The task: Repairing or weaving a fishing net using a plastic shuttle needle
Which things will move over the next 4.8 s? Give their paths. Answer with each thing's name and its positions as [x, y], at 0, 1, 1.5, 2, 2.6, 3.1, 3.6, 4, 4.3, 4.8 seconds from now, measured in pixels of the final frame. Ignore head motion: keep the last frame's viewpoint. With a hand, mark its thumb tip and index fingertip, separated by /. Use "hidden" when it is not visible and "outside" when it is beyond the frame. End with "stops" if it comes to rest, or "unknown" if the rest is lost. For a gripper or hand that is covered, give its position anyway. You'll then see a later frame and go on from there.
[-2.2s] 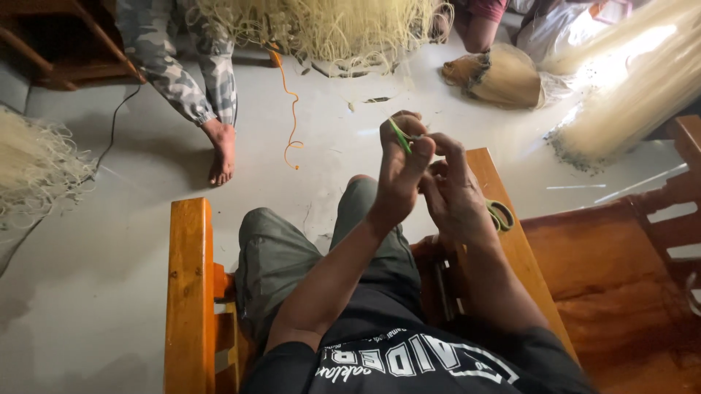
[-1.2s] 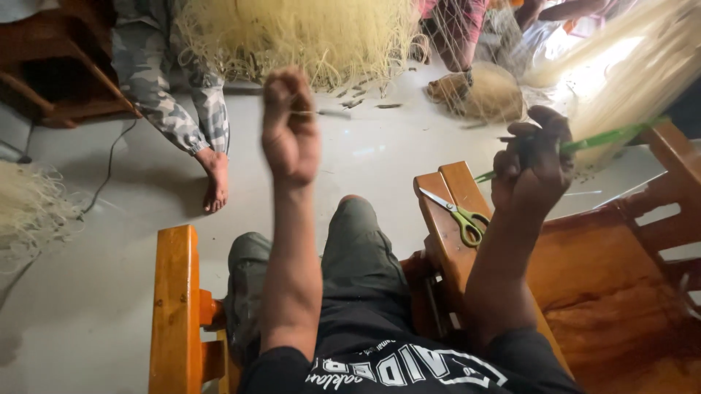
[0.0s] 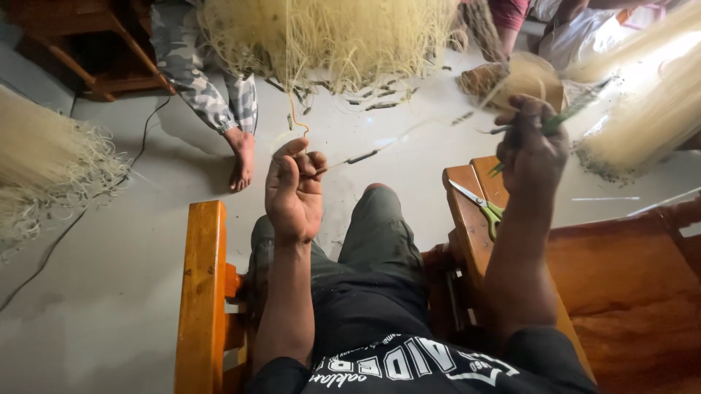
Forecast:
green plastic netting needle: [551, 124] [543, 143] [520, 111] [509, 96] [417, 86] [407, 107] [423, 111] [472, 120] [582, 130] [595, 143]
pale yellow fishing net with weighted line: [326, 42] [351, 16] outside outside outside outside outside outside outside outside
left hand: [286, 160]/[301, 143] [352, 64]/[367, 55] [305, 110]/[309, 100] [301, 105]/[303, 88] [349, 129]/[346, 114] [366, 135]/[356, 124] [388, 106]/[384, 95] outside outside unknown
right hand: [532, 104]/[516, 103] [509, 122]/[487, 119] [488, 97]/[477, 95] [476, 79]/[468, 77] [384, 84]/[370, 78] [363, 109]/[365, 95] [399, 100]/[393, 106] [449, 99]/[435, 95] [583, 91]/[569, 83] unknown

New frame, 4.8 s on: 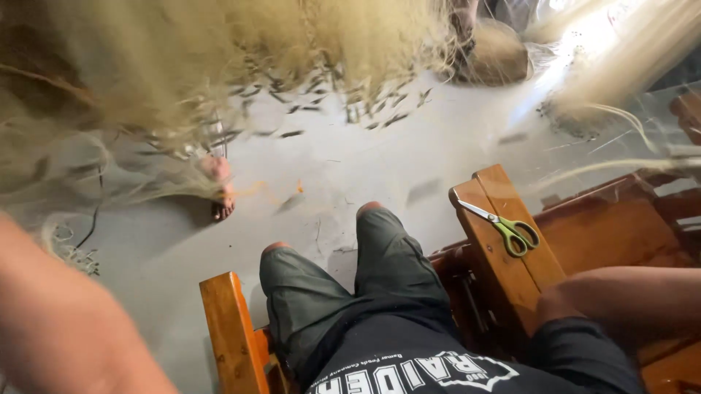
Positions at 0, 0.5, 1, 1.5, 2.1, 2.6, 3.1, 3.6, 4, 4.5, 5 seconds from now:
green plastic netting needle: [632, 213] [633, 208] [343, 229] [360, 220] [529, 246] [516, 238] [516, 220] [516, 219] [454, 227] [344, 247] [346, 254]
green-handled scissors: [502, 224] [502, 224] [502, 224] [502, 224] [502, 224] [502, 224] [502, 224] [501, 222] [430, 236] [318, 244] [321, 251]
pale yellow fishing net with weighted line: [277, 55] [202, 71] [205, 103] [272, 96] [305, 106] [294, 139] [238, 161] [223, 182] [260, 167] [289, 154] [326, 155]

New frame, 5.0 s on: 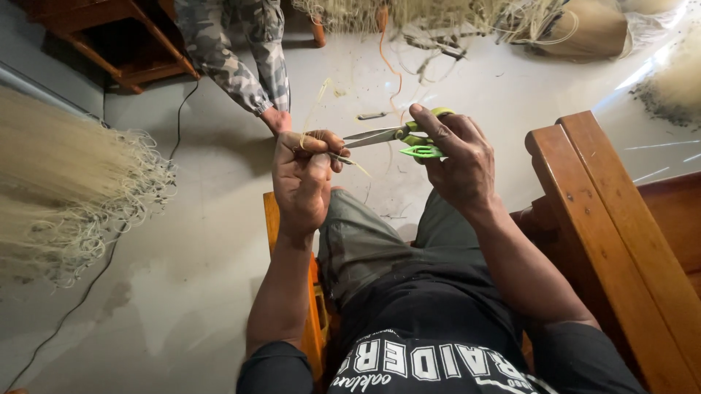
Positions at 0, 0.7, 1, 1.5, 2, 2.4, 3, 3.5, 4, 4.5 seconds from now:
green plastic netting needle: [423, 152] [430, 165] [433, 171] [461, 135] [476, 146] [425, 205] [451, 209] [450, 204] [427, 209] [421, 210]
green-handled scissors: [403, 132] [411, 145] [413, 146] [464, 116] [497, 131] [424, 188] [465, 197] [452, 188] [422, 182] [416, 181]
pale yellow fishing net with weighted line: [427, 17] [364, 29] [352, 31] [362, 23] [410, 21] [438, 33] [413, 47] [371, 43] [357, 36] [369, 41]
left hand: [324, 155]/[318, 149] [345, 161]/[339, 157] [347, 163]/[343, 158] [324, 161]/[319, 154] [332, 159]/[325, 153] [364, 164]/[359, 156] [370, 162]/[368, 161] [353, 155]/[351, 154] [356, 160]/[346, 157] [360, 160]/[348, 159]
right hand: [419, 136]/[414, 110] [425, 151]/[423, 124] [426, 153]/[425, 128] [424, 146]/[436, 114] [422, 131]/[450, 114] [376, 171]/[390, 151] [414, 189]/[432, 182] [424, 198]/[444, 161] [417, 202]/[414, 162] [410, 202]/[410, 159]

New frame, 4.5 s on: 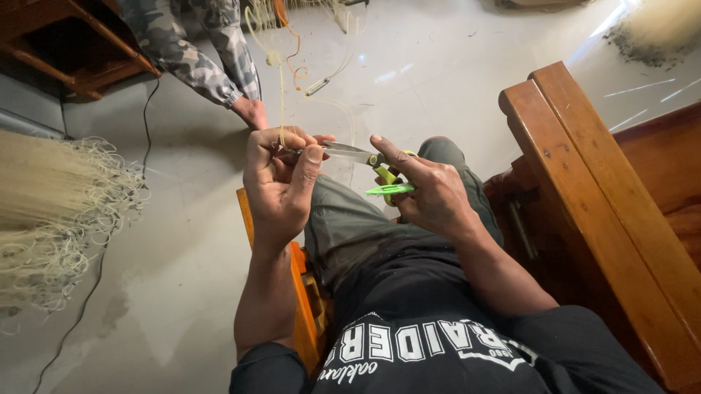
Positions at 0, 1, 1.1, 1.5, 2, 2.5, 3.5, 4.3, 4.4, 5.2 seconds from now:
green plastic netting needle: [391, 189] [387, 108] [394, 98] [454, 110] [449, 115] [471, 95] [500, 88] [587, 144] [585, 148] [457, 119]
green-handled scissors: [378, 161] [375, 100] [375, 98] [452, 104] [450, 107] [467, 86] [521, 74] [577, 147] [575, 147] [569, 157]
pale yellow fishing net with weighted line: [301, 11] [367, 16] [360, 17] [346, 5] outside outside outside outside outside outside
left hand: [314, 146]/[301, 147] [309, 183]/[297, 174] [305, 185]/[295, 176] [203, 147]/[200, 148] [173, 144]/[185, 146] [239, 146]/[247, 145] [314, 162]/[310, 155] [317, 165]/[316, 160] [301, 168]/[302, 164] [342, 176]/[317, 163]
right hand: [380, 182]/[373, 137] [347, 116]/[347, 98] [347, 106]/[355, 88] [396, 102]/[424, 91] [396, 105]/[422, 92] [422, 81]/[444, 70] [499, 88]/[513, 74] [597, 164]/[590, 150] [594, 168]/[586, 152] [457, 126]/[448, 128]

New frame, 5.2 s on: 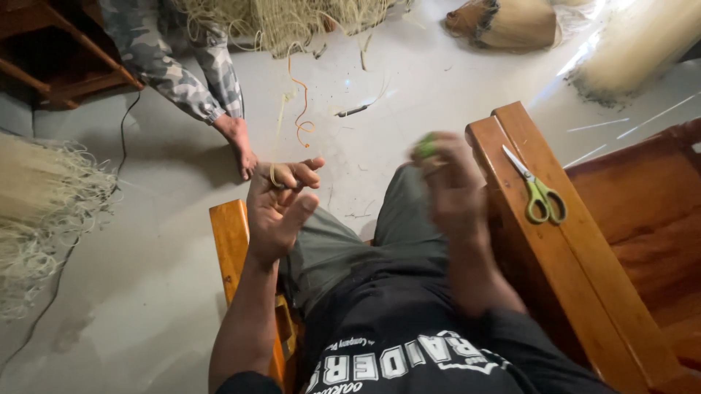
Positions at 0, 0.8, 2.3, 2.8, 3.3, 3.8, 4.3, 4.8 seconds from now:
green plastic netting needle: [425, 149] [572, 137] [498, 133] [349, 180] [350, 150] [364, 157] [369, 168] [353, 184]
pale yellow fishing net with weighted line: [296, 22] [328, 29] [300, 44] [297, 43] [317, 41] [330, 43] [347, 42] [324, 40]
left hand: [316, 198]/[292, 184] [315, 194]/[286, 193] [312, 186]/[285, 190] [322, 188]/[294, 188] [310, 183]/[310, 192] [292, 169]/[296, 161] [302, 180]/[306, 175] [302, 174]/[304, 168]
right hand: [425, 155]/[417, 156] [569, 148]/[556, 123] [488, 144]/[486, 131] [328, 187]/[323, 180] [322, 157]/[319, 153] [344, 156]/[340, 151] [348, 164]/[346, 161] [331, 174]/[327, 171]

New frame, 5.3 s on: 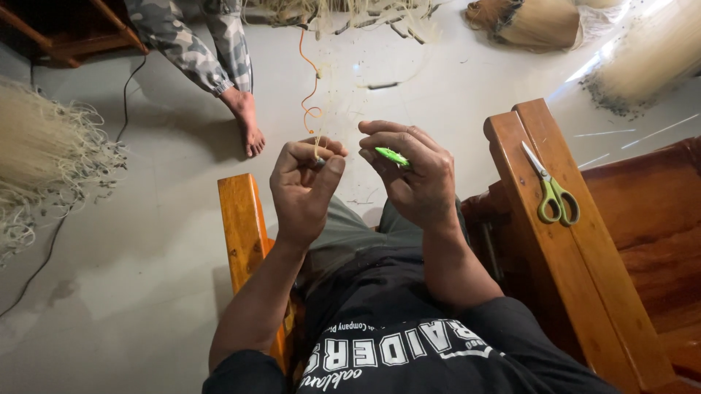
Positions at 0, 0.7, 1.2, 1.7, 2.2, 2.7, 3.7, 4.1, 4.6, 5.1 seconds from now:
green plastic netting needle: [392, 156] [403, 165] [404, 172] [404, 191] [370, 148] [328, 162] [356, 162] [400, 146] [481, 175] [369, 196]
pale yellow fishing net with weighted line: [345, 15] [354, 26] [376, 27] [376, 24] [357, 11] [346, 7] [348, 11] [368, 13] [364, 24] [353, 33]
left hand: [342, 158]/[333, 158] [350, 168]/[337, 168] [352, 171]/[339, 173] [344, 171]/[324, 176] [335, 168]/[311, 173] [345, 167]/[323, 172] [336, 160]/[312, 165] [335, 151]/[316, 157] [323, 142]/[304, 146] [334, 148]/[313, 153]
right hand: [362, 147]/[359, 146] [368, 155]/[366, 153] [369, 157]/[366, 155] [357, 182]/[360, 157] [381, 143]/[379, 138] [356, 173]/[342, 134] [372, 176]/[362, 166] [386, 165]/[375, 140] [469, 191]/[462, 180] [356, 201]/[358, 215]

